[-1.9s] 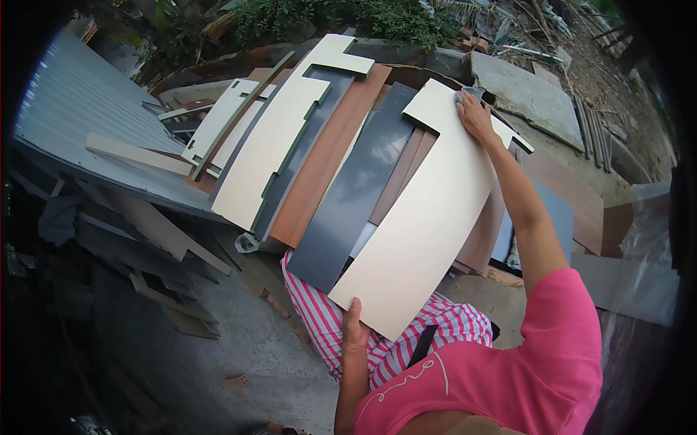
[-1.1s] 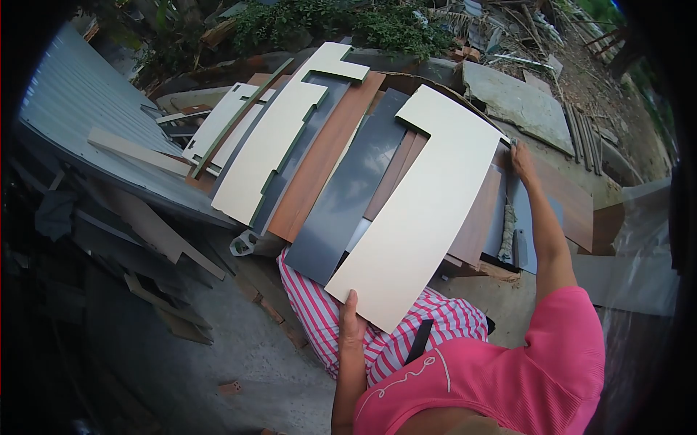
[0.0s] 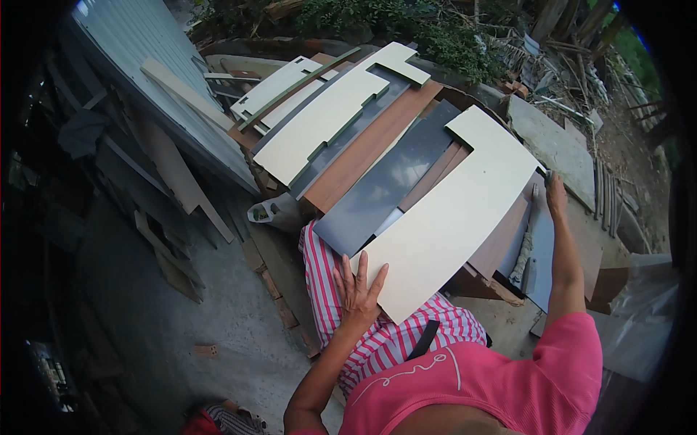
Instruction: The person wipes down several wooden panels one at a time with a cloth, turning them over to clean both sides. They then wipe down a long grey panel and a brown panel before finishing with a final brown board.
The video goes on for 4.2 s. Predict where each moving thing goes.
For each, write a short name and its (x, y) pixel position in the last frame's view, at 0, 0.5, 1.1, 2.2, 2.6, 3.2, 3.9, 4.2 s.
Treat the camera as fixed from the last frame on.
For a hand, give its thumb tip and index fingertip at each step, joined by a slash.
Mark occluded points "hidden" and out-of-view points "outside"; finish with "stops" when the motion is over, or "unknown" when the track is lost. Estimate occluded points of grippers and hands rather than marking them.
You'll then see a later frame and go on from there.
cream L-shaped panel with green edge: (453, 215) (470, 210) (463, 225) (390, 190) (388, 200) (390, 201) (396, 190) (390, 201)
small grey cloth: (550, 175) (581, 112) (562, 72) (323, 269) (443, 153) (501, 148) (334, 203) (409, 132)
left hand: (386, 290)/(386, 267) (392, 293)/(394, 278) (373, 335)/(371, 307) (291, 260)/(309, 245) (292, 258)/(311, 239) (291, 260)/(309, 242) (296, 256)/(314, 242) (298, 256)/(313, 245)
right hand: (549, 181)/(552, 171) (586, 122)/(580, 107) (571, 76)/(562, 58) (324, 292)/(310, 275) (436, 168)/(437, 148) (502, 147)/(501, 139) (340, 210)/(333, 205) (412, 134)/(409, 126)

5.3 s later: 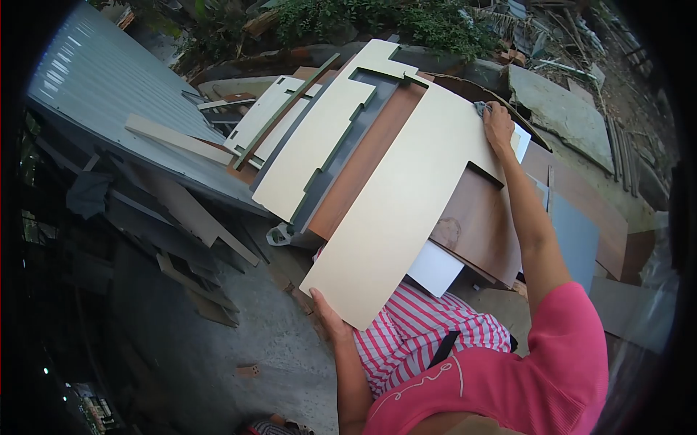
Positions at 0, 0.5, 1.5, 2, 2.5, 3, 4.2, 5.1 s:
cream L-shaped panel with green edge: (399, 196) (408, 202) (402, 200) (403, 205) (393, 211) (389, 217) stops
small grey cloth: (482, 109) (512, 147) (516, 136) (527, 137) (452, 119) (403, 128) (450, 135) (344, 299)
left hand: (311, 291)/(325, 275) (311, 291)/(327, 272) (326, 297)/(327, 286) (322, 300)/(326, 288) (319, 301)/(325, 288) (318, 303)/(326, 289) (306, 315)/(327, 286) (306, 316)/(324, 287)
right hand: (484, 109)/(489, 104) (517, 147)/(522, 144) (511, 131)/(512, 141) (525, 136)/(527, 135) (444, 122)/(454, 105) (395, 134)/(400, 110) (455, 135)/(450, 123) (359, 321)/(342, 305)

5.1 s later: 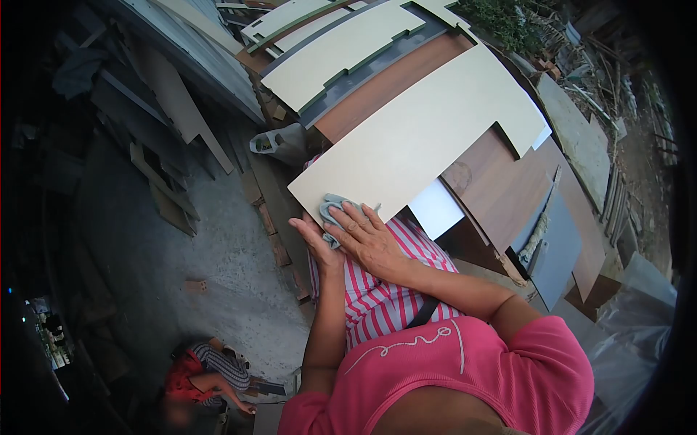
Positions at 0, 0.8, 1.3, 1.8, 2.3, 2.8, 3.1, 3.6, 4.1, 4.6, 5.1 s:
small grey cloth: (338, 213) (465, 92) (342, 151) (467, 53) (451, 89) (510, 80) (535, 108) (530, 120) (504, 109) (530, 132) (523, 106)
left hand: (288, 224)/(315, 196) (308, 211)/(318, 199) (301, 219)/(312, 197) (311, 207)/(319, 202) stops
right hand: (347, 244)/(335, 219) (454, 105)/(464, 86) (347, 179)/(331, 156) (462, 57)/(469, 44) (434, 111)/(441, 88) (496, 86)/(504, 74) (522, 109)/(532, 101) (529, 128)/(530, 122) (499, 121)/(503, 105) (524, 139)/(531, 127) (516, 114)/(521, 101)

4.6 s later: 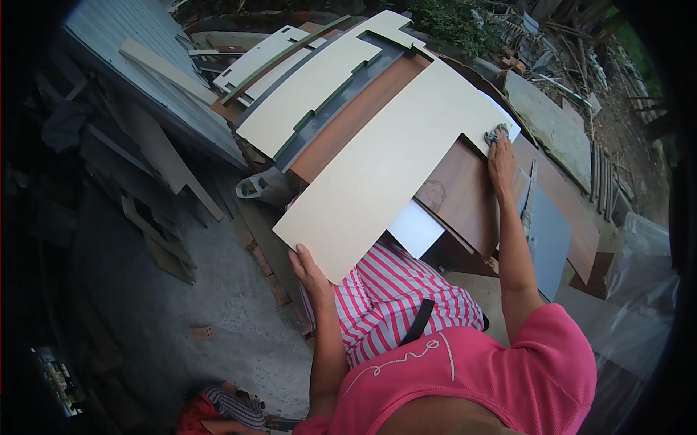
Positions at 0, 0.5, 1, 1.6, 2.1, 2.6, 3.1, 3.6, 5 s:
cream L-shaped panel with green edge: (383, 167) (383, 167) (383, 166) (380, 167) (370, 178) stops
small grey cloth: (497, 135) (486, 111) (442, 82) (445, 69) (394, 131) (294, 219) (394, 115) (428, 88) (469, 105)
left hand: (297, 246)/(302, 238) (297, 245)/(300, 238) (295, 246)/(299, 238) (294, 247)/(303, 238) (287, 252)/(301, 237) (283, 255)/(295, 234) (290, 249)/(303, 239) stops
right hand: (492, 143)/(498, 130) (481, 121)/(484, 107) (437, 93)/(441, 78) (438, 76)/(443, 63) (393, 151)/(392, 130) (310, 238)/(289, 218) (394, 127)/(393, 107) (428, 93)/(429, 80) (466, 108)/(474, 104)

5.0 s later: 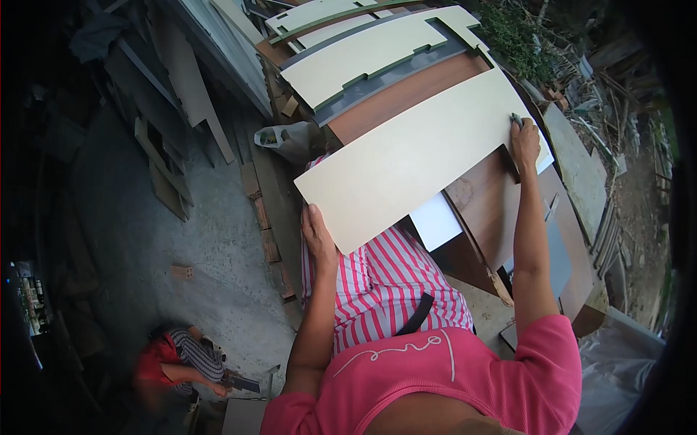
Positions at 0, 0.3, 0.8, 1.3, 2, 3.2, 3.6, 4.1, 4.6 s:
small grey cloth: (517, 121) (544, 139) (311, 182) (423, 109) (420, 110) (505, 72) (521, 84) (416, 145) (380, 157)
right hand: (515, 123)/(522, 121) (542, 139)/(550, 139) (319, 192)/(310, 173) (425, 115)/(427, 104) (421, 118)/(418, 94) (503, 72)/(509, 73) (519, 83)/(524, 83) (416, 153)/(416, 136) (383, 171)/(374, 147)

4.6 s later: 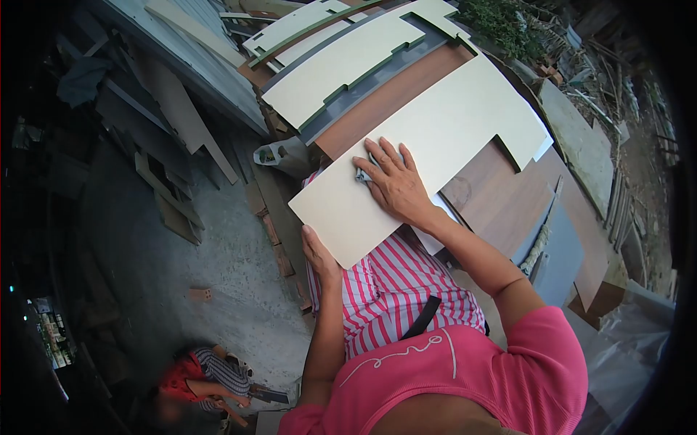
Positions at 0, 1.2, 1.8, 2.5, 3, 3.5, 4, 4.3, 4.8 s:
small grey cloth: (367, 169) (533, 89) (352, 244) (498, 116) (537, 108) (495, 116) (529, 161) (506, 125) (547, 135)
right hand: (372, 182)/(359, 160) (530, 88)/(534, 82) (358, 254)/(346, 244) (499, 117)/(502, 107) (537, 109)/(543, 105) (498, 119)/(503, 109) (531, 161)/(536, 152) (508, 129)/(512, 117) (547, 136)/(552, 131)

